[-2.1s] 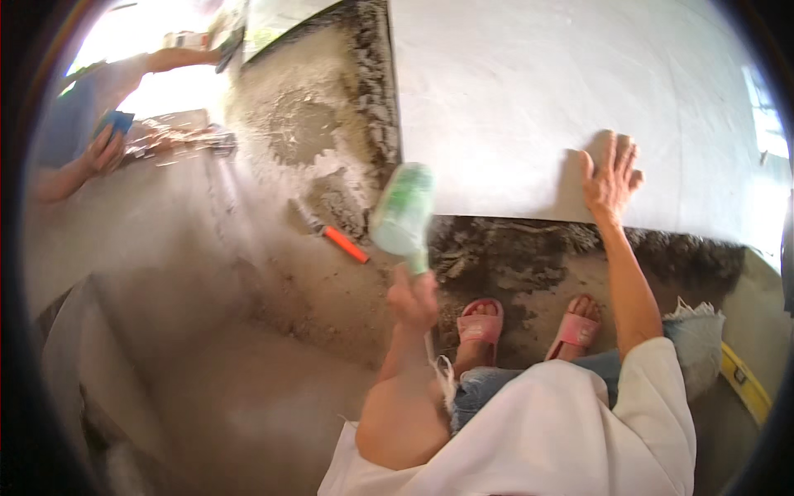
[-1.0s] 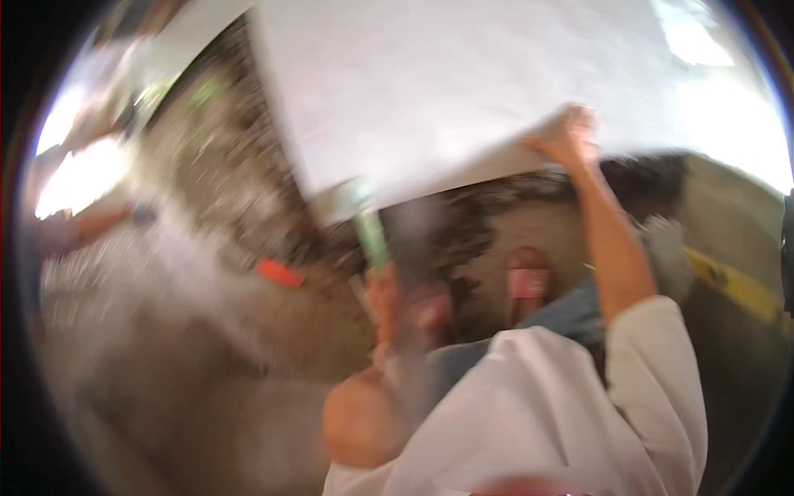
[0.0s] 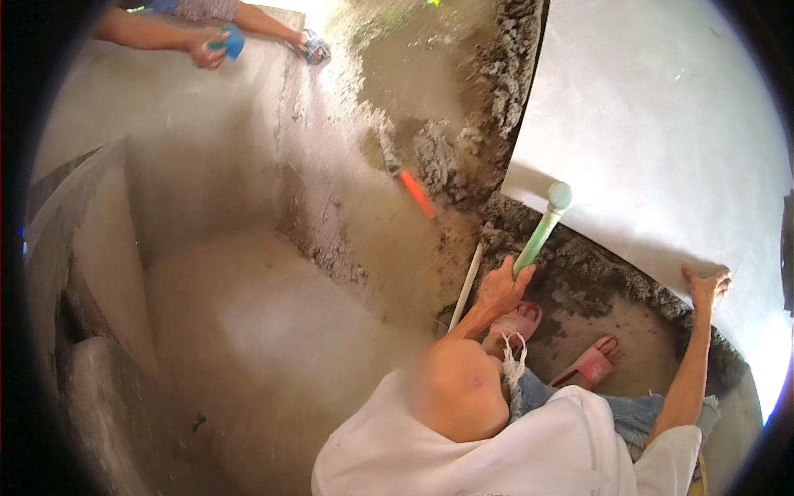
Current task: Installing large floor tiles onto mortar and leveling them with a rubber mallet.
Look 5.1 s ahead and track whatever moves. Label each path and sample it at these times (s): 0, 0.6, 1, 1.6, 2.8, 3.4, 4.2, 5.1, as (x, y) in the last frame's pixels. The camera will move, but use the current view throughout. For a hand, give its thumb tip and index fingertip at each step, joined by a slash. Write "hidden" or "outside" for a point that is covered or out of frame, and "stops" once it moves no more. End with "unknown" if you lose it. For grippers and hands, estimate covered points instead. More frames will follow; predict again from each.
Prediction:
green rubber mallet: (543, 228) (532, 226) (520, 216) (522, 216) (554, 220) (548, 217) (503, 185) (538, 174)
left hand: (531, 265)/(515, 270) (527, 266)/(516, 264) (519, 259)/(507, 261) (511, 255)/(502, 257) (538, 248)/(525, 261) (538, 254)/(527, 261) (495, 223)/(489, 235) (523, 210)/(514, 207)
right hand: (687, 264)/(730, 268) (678, 264)/(725, 272) (673, 259)/(725, 271) (679, 262)/(728, 273) (685, 266)/(728, 271) (676, 268)/(716, 264) (672, 261)/(723, 272) (671, 258)/(721, 270)

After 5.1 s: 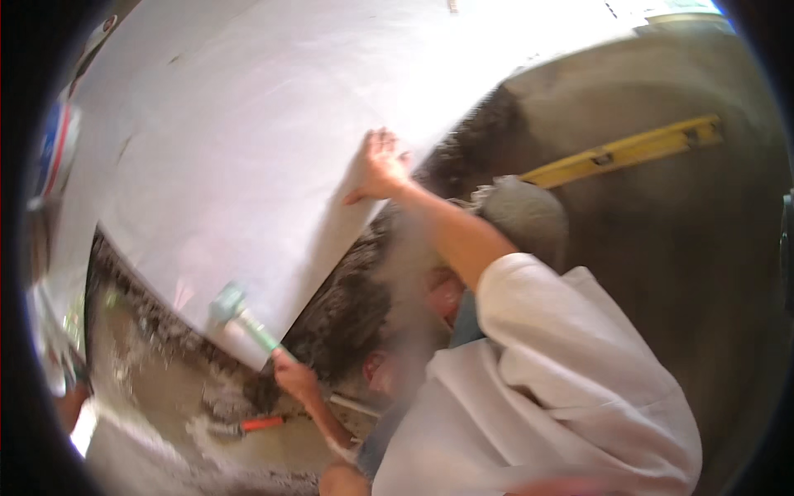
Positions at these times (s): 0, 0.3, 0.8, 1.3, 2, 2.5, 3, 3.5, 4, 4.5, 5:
green rubber mallet: (252, 326) (246, 330) (246, 324) (199, 307) (185, 234) (183, 239) (175, 248) (180, 244) (184, 238) (182, 240) (178, 261)
left hand: (278, 352)/(279, 353) (284, 361)/(269, 351) (269, 353)/(283, 359) (233, 330)/(248, 338) (204, 252)/(218, 272) (202, 250)/(216, 272) (198, 253)/(220, 279) (198, 252)/(215, 279) (202, 247)/(215, 273) (203, 250)/(215, 275) (196, 265)/(214, 293)
right hand: (347, 205)/(378, 131) (350, 206)/(379, 133) (291, 135)/(324, 82) (291, 113)/(305, 70) unknown

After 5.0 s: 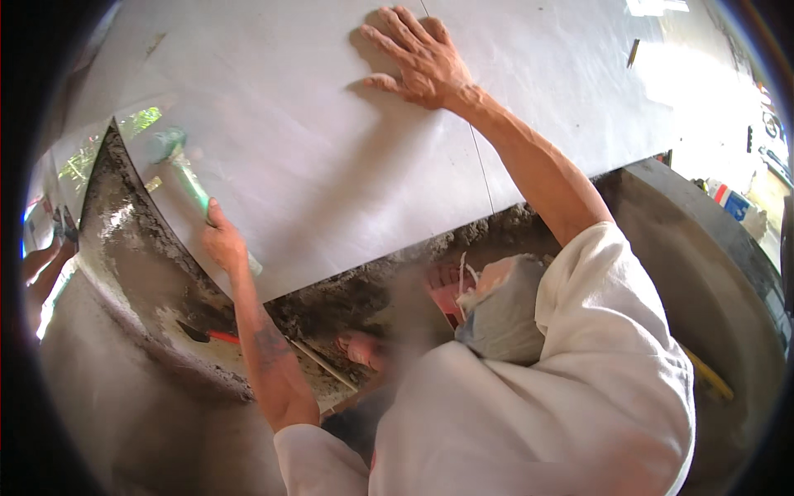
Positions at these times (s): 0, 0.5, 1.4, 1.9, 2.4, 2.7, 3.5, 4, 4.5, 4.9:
green rubber mallet: (192, 184) (209, 211) (215, 167) (217, 163) (228, 162) (223, 166) (216, 178) (196, 191) (209, 211) (191, 202)
left hand: (210, 198)/(222, 223) (229, 231)/(254, 241) (230, 188)/(248, 198) (246, 181)/(261, 195) (280, 180)/(269, 200) (250, 188)/(260, 206) (255, 185)/(249, 208) (232, 211)/(241, 226) (229, 231)/(238, 237) (213, 231)/(232, 237)
right hand: (364, 82)/(361, 26) (389, 74)/(398, 16) (406, 72)/(414, 11) (423, 40)/outside (310, 4)/outside (317, 2)/outside (199, 51)/(212, 0) (198, 48)/outside (206, 47)/(213, 3) (240, 63)/(219, 2)

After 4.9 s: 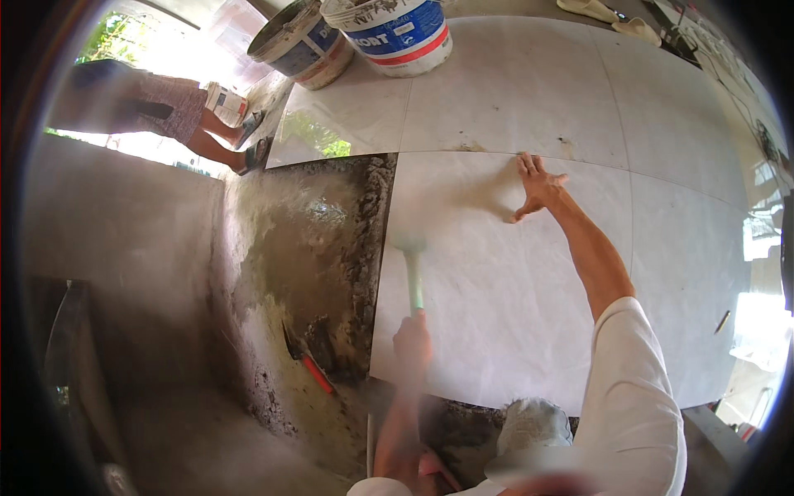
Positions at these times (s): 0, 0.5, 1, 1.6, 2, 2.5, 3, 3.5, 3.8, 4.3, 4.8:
green rubber mallet: (414, 278) (403, 257) (410, 269) (395, 270) (405, 317) (460, 310) (468, 296) (517, 272) (541, 253) (538, 244) (536, 285)
left hand: (420, 313)/(418, 325) (419, 290)/(423, 299) (420, 299)/(420, 313) (403, 292)/(411, 314) (427, 357)/(434, 365) (463, 345)/(455, 354) (479, 345)/(480, 343) (517, 310)/(502, 320) (541, 289)/(526, 302) (532, 284)/(517, 307) (534, 314)/(511, 327)
right hand: (515, 223)/(522, 160) (518, 223)/(522, 157) (517, 222)/(522, 160) (618, 283)/(627, 241) (620, 290)/(625, 248) (617, 283)/(623, 242) (620, 297)/(623, 246) (621, 295)/(624, 249) (620, 296)/(623, 252) (620, 297)/(625, 252) (619, 289)/(621, 244)

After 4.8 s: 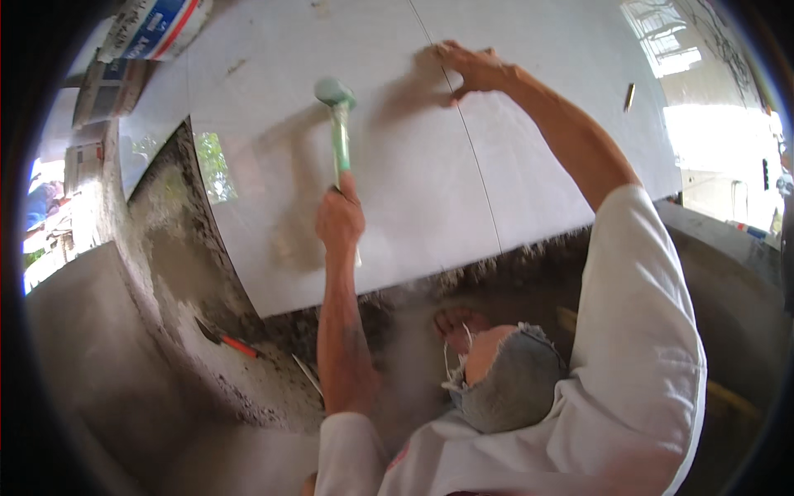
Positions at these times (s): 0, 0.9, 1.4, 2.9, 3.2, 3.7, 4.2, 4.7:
green rubber mallet: (340, 141) (309, 223) (324, 211) (367, 240) (363, 231) (372, 251) (372, 241) (370, 267)
left hand: (349, 170)/(345, 198) (323, 260)/(329, 269) (337, 235)/(339, 254) (373, 274)/(374, 288) (370, 267)/(370, 282) (374, 288)/(376, 297) (378, 281)/(379, 292) (380, 306)/(385, 309)
right hand: (455, 102)/(430, 57) (494, 218)/(474, 159) (496, 213)/(476, 158) (494, 220)/(479, 162) (495, 217)/(478, 165) (496, 216)/(480, 160) (499, 232)/(488, 171) (502, 235)/(484, 179)

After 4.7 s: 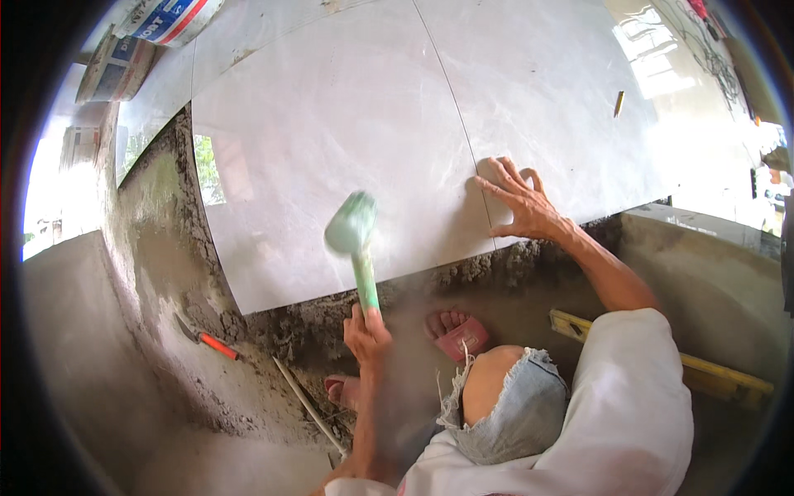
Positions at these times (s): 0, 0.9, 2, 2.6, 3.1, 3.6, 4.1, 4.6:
green rubber mallet: (361, 262) (374, 263) (381, 273) (386, 270) (373, 267) (376, 242) (236, 200) (250, 200)
left hand: (370, 303)/(375, 308) (378, 298)/(379, 312) (383, 312)/(378, 318) (389, 306)/(385, 320) (381, 298)/(377, 309) (367, 283)/(365, 299) (252, 228)/(266, 244) (266, 225)/(271, 242)
right hand: (496, 234)/(480, 177) (496, 234)/(479, 179) (385, 45)/(407, 22) (369, 22)/outside (367, 24)/(389, 0) (376, 24)/outside (294, 76)/(300, 47) (238, 97)/(246, 63)

